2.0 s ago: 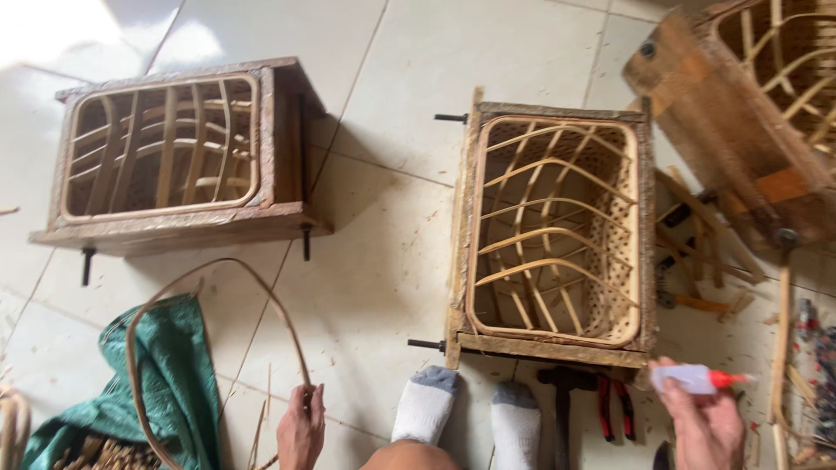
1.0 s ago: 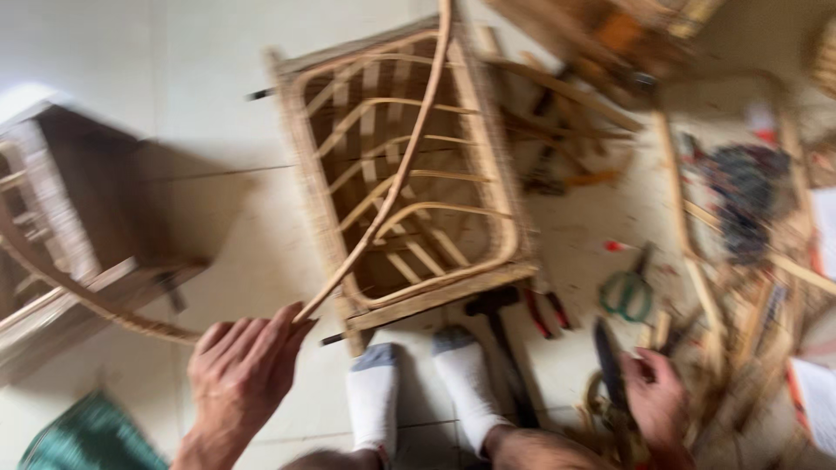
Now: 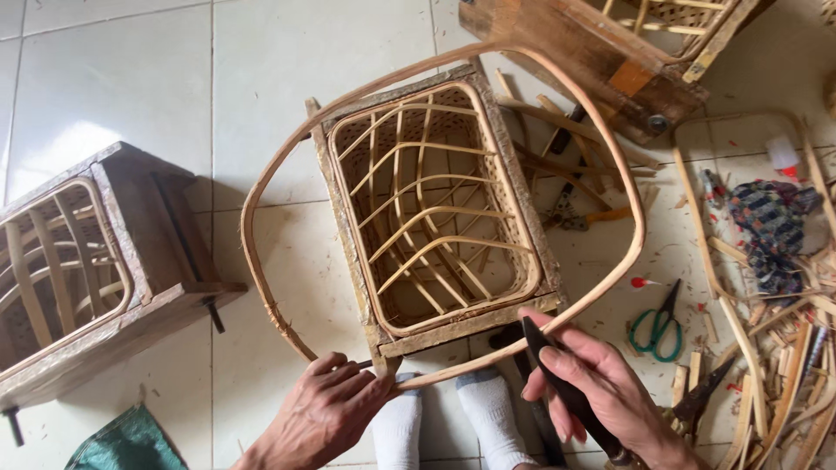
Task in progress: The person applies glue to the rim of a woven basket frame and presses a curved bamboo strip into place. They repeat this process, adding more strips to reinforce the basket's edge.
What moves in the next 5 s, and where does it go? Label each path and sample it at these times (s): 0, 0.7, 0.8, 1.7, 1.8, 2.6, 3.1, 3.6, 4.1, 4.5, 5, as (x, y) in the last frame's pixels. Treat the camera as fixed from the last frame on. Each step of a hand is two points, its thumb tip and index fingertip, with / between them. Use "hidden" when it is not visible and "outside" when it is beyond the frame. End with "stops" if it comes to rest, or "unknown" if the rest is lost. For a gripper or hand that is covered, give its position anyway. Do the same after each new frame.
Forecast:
bent bamboo hoop: (444, 215) (402, 209) (387, 221) (384, 194) (381, 195) (342, 213) (375, 189) (454, 206) (76, 372) (145, 457) (145, 457)
dark-bladed knife: (570, 389) (554, 383) (532, 396) (488, 422) (490, 424) (528, 422) (594, 382) (627, 419) stops
thin bamboo sliver: hidden hidden hidden hidden hidden (482, 413) (488, 408) (493, 404) (495, 322) (480, 320) (476, 322)
left hand: (388, 391)/(394, 369) (398, 365)/(414, 346) (447, 382)/(456, 358) (421, 403)/(439, 372) (418, 404)/(438, 375) (404, 436)/(422, 415) (409, 397)/(430, 371) (417, 407)/(440, 394) (238, 448)/(228, 433) (266, 446)/(241, 433) (456, 371)/(462, 346)
right hand: (549, 351)/(528, 316) (535, 346)/(517, 323) (516, 362)/(498, 340) (478, 400)/(459, 369) (480, 405)/(459, 375) (515, 405)/(499, 391) (584, 390)/(584, 384) (523, 402)/(513, 385) (512, 338)/(510, 324) (494, 333)/(490, 323) (489, 332)/(488, 322)

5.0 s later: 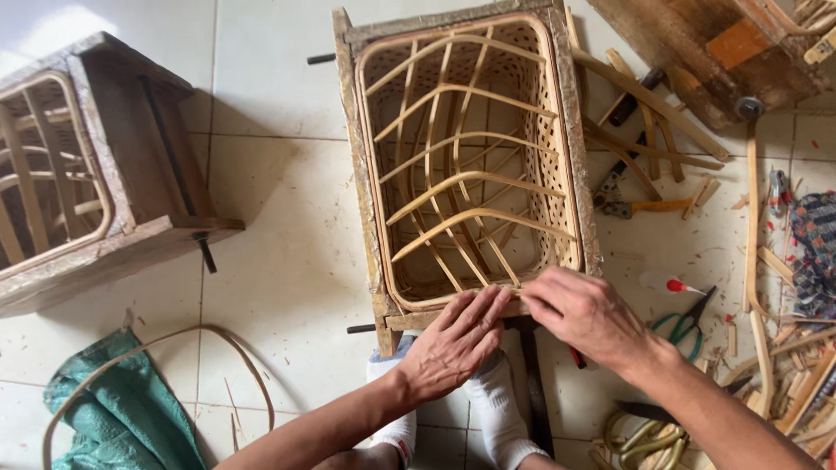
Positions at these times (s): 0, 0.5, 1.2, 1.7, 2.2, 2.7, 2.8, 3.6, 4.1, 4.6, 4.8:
small glue bottle with red nozzle: (664, 283) (664, 283) (664, 283) (664, 283) (664, 283) (664, 283) (664, 283) (664, 283) (674, 305) (585, 313) (571, 308)
thin bamboo sliver: (515, 292) (517, 293) (526, 292) (531, 284) (533, 285) (518, 279) (520, 277) (515, 274) (521, 277) stops
left hand: (488, 344)/(497, 317) (486, 350)/(495, 323) (489, 352)/(505, 319) (493, 326)/(519, 288) (502, 330)/(526, 283) (514, 353)/(514, 289) (538, 347)/(517, 280) (538, 321)/(526, 278) (540, 319)/(536, 281) (548, 319)/(542, 282) (547, 319)/(543, 282)
right hand: (530, 306)/(529, 294) (532, 304)/(538, 292) (540, 296)/(555, 288) (548, 287)/(543, 275) (547, 285)/(548, 277) (534, 277)/(537, 271) (533, 276)/(537, 270) (677, 289)/(726, 267) (656, 302)/(676, 286) (619, 320)/(621, 274) (616, 313)/(612, 270)

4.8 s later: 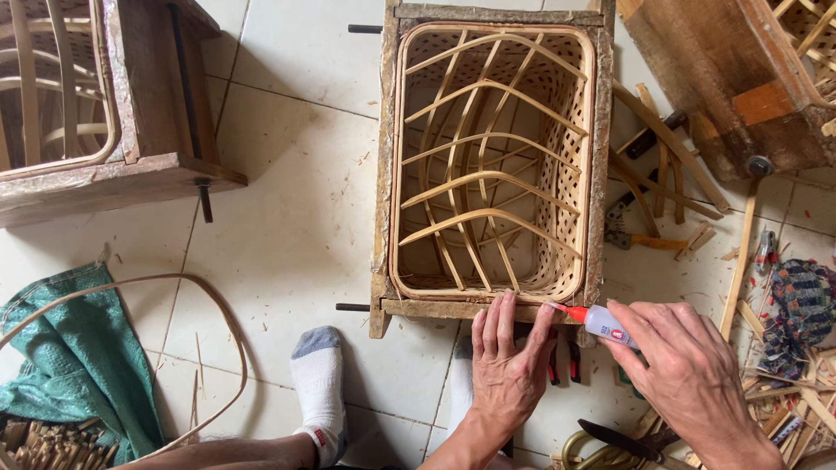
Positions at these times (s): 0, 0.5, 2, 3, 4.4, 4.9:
small glue bottle with red nozzle: (604, 324) (596, 320) (636, 348) (642, 347) (662, 310) (662, 310)
thin bamboo sliver: (530, 299) (528, 299) (527, 293) (525, 289) (544, 281) (545, 285)
left hand: (543, 341)/(548, 304) (541, 340)/(547, 305) (543, 337)/(540, 298) (527, 337)/(536, 293) (519, 334)/(538, 285) (515, 332)/(537, 286)
right hand: (611, 345)/(615, 303) (616, 344)/(618, 301) (630, 363)/(651, 328) (635, 361)/(657, 330) (558, 289)/(555, 280) (561, 285)/(554, 280)

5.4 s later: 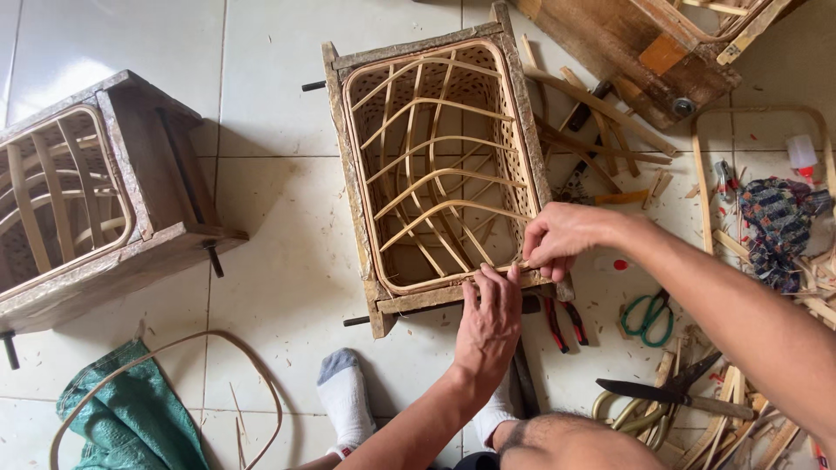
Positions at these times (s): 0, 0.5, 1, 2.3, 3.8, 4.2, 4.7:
small glue bottle with red nozzle: (613, 264) (613, 264) (613, 264) (613, 264) (546, 298) (537, 293) (519, 291)
thin bamboo sliver: (520, 266) (521, 261) (519, 261) (519, 266) (491, 277) (487, 275) (475, 278)
left hand: (504, 305)/(510, 262) (503, 303)/(514, 260) (504, 302)/(514, 258) (475, 301)/(495, 261) (479, 290)/(490, 309) (477, 289)/(488, 308) (469, 298)/(486, 307)
right hand: (534, 259)/(534, 261) (537, 264)/(540, 264) (539, 258)/(533, 258) (548, 266)/(544, 259) (560, 317)/(564, 284) (558, 314)/(558, 280) (547, 312)/(545, 278)

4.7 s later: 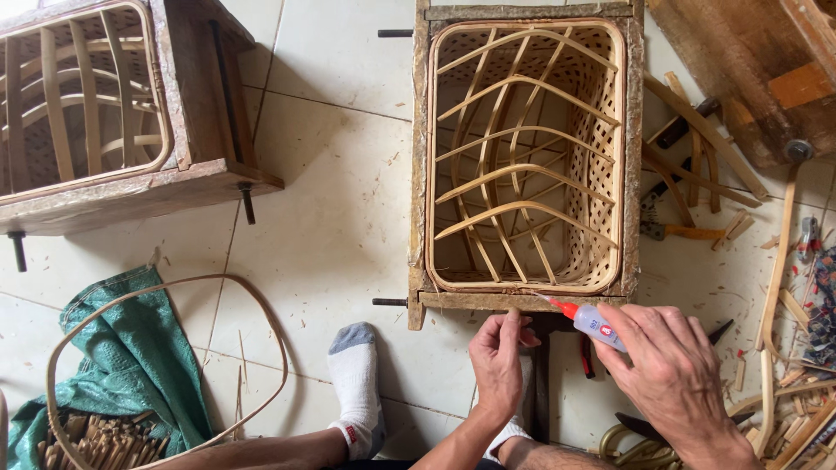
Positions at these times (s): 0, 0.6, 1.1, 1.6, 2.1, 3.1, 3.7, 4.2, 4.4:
small glue bottle with red nozzle: (593, 324) (582, 320) (636, 333) (625, 324) (639, 324) (715, 326) stops
thin bamboo sliver: (525, 291) (525, 291) (542, 284) (544, 283) (543, 286) (563, 285) (580, 284) (572, 288) (610, 309)
left hand: (512, 312)/(528, 324) (496, 316)/(512, 328) (528, 289)/(535, 318) (528, 286)/(535, 317) (540, 288)/(545, 319) (554, 287)/(554, 306) (565, 288)/(564, 304) (555, 292)/(559, 311) (543, 324)/(542, 337)
right hand: (602, 343)/(607, 306) (594, 342)/(598, 303) (633, 347)/(652, 315) (629, 341)/(640, 310) (638, 343)/(658, 309) (668, 316)/(679, 315) (600, 293)/(637, 261) (654, 275)/(670, 246) (663, 313)/(659, 270)

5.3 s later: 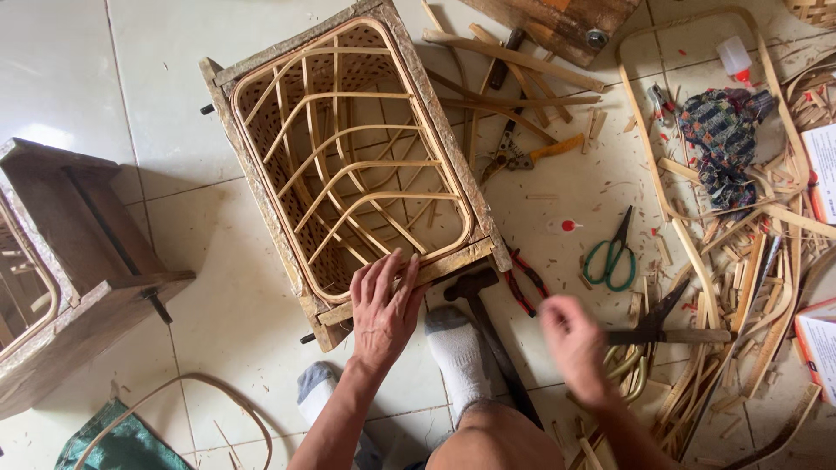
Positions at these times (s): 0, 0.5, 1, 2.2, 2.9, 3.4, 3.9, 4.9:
dark-bladed knife: (653, 337) (643, 320) (582, 313) (477, 294) (493, 274) (505, 277) (583, 287) (483, 293)
left hand: (421, 289)/(415, 257) (408, 284)/(417, 248) (410, 293)/(418, 250) (411, 304)/(418, 259) (407, 304)/(418, 260) (407, 303)/(419, 259) (402, 303)/(413, 260) (391, 303)/(364, 259)
right hand: (546, 307)/(553, 295) (634, 334)/(645, 311) (562, 343)/(577, 309) (460, 311)/(460, 277) (474, 300)/(475, 266) (485, 304)/(486, 271) (540, 308)/(548, 279) (454, 304)/(448, 302)

